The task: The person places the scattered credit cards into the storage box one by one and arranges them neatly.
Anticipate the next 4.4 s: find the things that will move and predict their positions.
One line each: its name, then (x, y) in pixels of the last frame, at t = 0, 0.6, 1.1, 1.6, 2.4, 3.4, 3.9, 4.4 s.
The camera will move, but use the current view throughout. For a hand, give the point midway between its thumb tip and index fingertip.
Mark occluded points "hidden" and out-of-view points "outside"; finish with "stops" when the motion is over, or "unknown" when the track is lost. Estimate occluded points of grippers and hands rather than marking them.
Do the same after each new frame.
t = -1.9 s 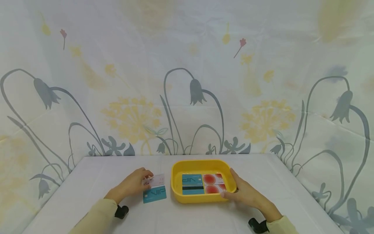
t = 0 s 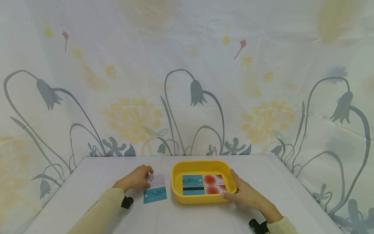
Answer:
left hand: (154, 180) (154, 180) (153, 181) (155, 181) (156, 181) (157, 181) (157, 179) (159, 174)

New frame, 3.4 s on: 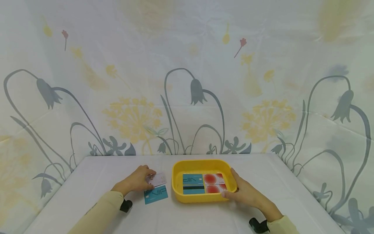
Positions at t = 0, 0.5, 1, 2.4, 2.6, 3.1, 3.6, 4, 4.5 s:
pale pink card: (157, 179) (157, 177) (158, 173) (179, 163) (184, 164) (195, 166) (206, 166) (212, 168) (215, 173)
left hand: (158, 181) (157, 178) (159, 173) (179, 164) (184, 164) (195, 166) (205, 167) (212, 169) (215, 173)

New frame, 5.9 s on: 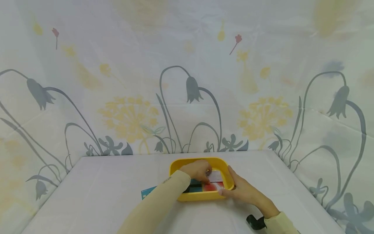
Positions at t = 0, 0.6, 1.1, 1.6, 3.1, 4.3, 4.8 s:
left hand: (212, 179) (212, 179) (212, 179) (212, 175) (185, 176) (160, 189) (156, 192)

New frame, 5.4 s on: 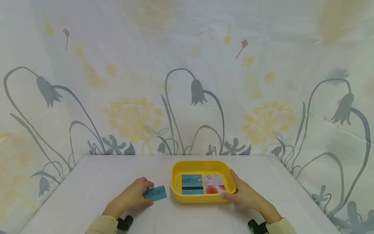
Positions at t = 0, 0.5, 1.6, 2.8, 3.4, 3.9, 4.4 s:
teal VIP card: (155, 194) (155, 194) (155, 194) (154, 185) (165, 174) (179, 173) (189, 173)
left hand: (157, 194) (153, 195) (155, 195) (153, 186) (165, 175) (179, 173) (189, 173)

